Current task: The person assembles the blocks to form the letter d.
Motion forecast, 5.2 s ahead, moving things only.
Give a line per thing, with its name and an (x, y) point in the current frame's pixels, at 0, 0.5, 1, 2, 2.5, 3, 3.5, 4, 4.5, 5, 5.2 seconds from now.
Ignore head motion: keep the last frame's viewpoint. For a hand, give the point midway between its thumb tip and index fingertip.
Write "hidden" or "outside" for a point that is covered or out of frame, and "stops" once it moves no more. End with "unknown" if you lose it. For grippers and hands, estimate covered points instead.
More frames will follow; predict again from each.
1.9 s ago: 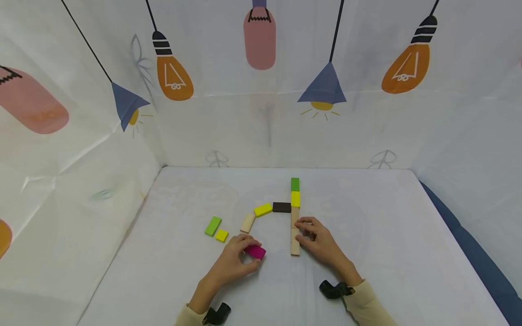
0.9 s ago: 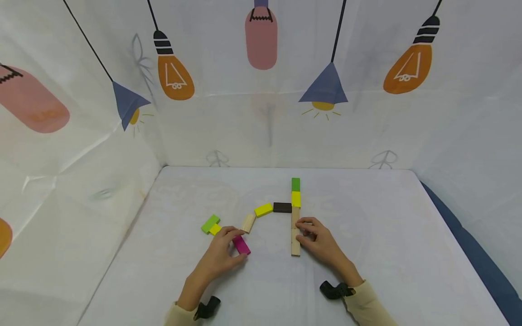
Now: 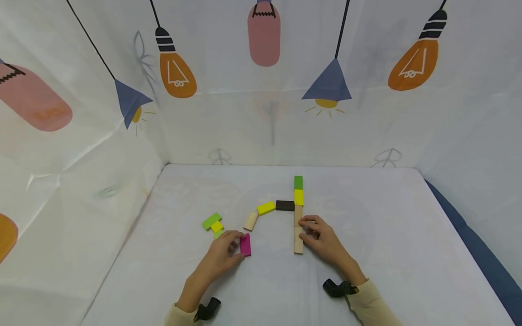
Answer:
left hand: (244, 250) (244, 252) (246, 253) (247, 252) (247, 250) (225, 233) (207, 224) (207, 220) (213, 217) (210, 217) (215, 219)

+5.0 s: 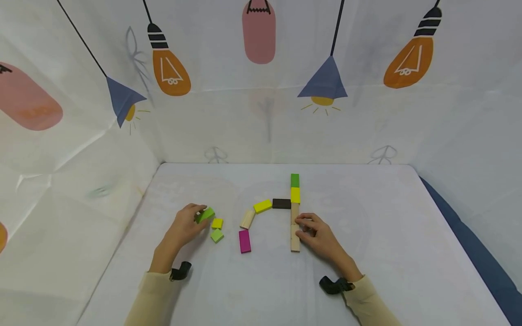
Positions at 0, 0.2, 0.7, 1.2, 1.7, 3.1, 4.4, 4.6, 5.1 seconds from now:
long light green block: (205, 215) (210, 216) (230, 222) (250, 238) (262, 247) stops
left hand: (206, 216) (212, 218) (233, 225) (253, 243) (266, 252) (243, 248) (244, 242) (244, 231) (244, 224)

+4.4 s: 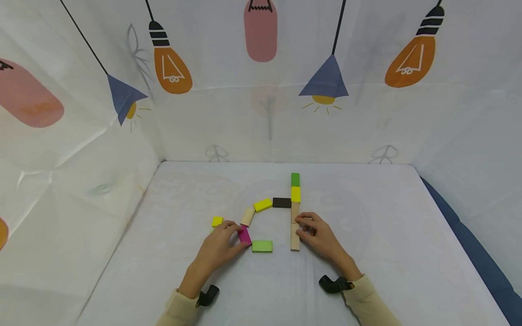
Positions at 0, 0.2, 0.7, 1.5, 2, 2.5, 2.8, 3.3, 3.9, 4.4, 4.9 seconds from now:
small yellow block: (218, 221) (218, 221) (218, 221) (218, 221) (218, 221) (218, 221) (218, 221) (217, 221) (216, 220) (221, 219) (234, 225)
left hand: (244, 241) (244, 230) (244, 222) (241, 223) (242, 221) (230, 220) (222, 223) (221, 221) (218, 222) (224, 223) (237, 229)

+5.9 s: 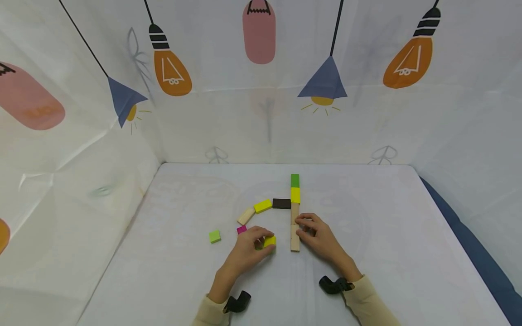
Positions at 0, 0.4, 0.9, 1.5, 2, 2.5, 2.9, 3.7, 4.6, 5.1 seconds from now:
small light green block: (214, 236) (214, 236) (214, 236) (214, 236) (214, 236) (214, 236) (213, 235) (212, 234) (247, 233) (273, 239)
left hand: (276, 246) (283, 247) (285, 250) (281, 247) (252, 238) (223, 234) (217, 238) (214, 239) (251, 239) (277, 244)

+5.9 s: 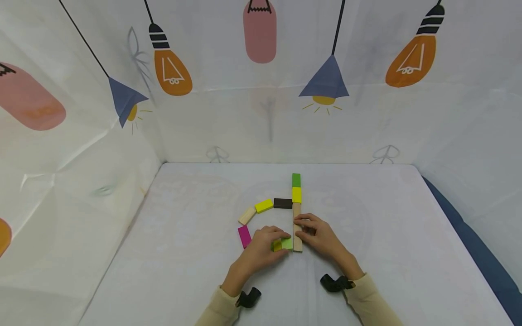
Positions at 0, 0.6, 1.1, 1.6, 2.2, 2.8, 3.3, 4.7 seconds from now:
left hand: (291, 248) (292, 249) (293, 248) (293, 249) (294, 248) (297, 249) (294, 249) (277, 245)

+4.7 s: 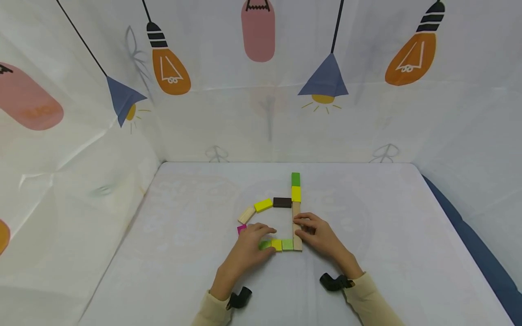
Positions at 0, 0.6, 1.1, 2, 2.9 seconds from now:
left hand: (276, 244) (244, 242) (244, 239) (242, 220) (240, 218)

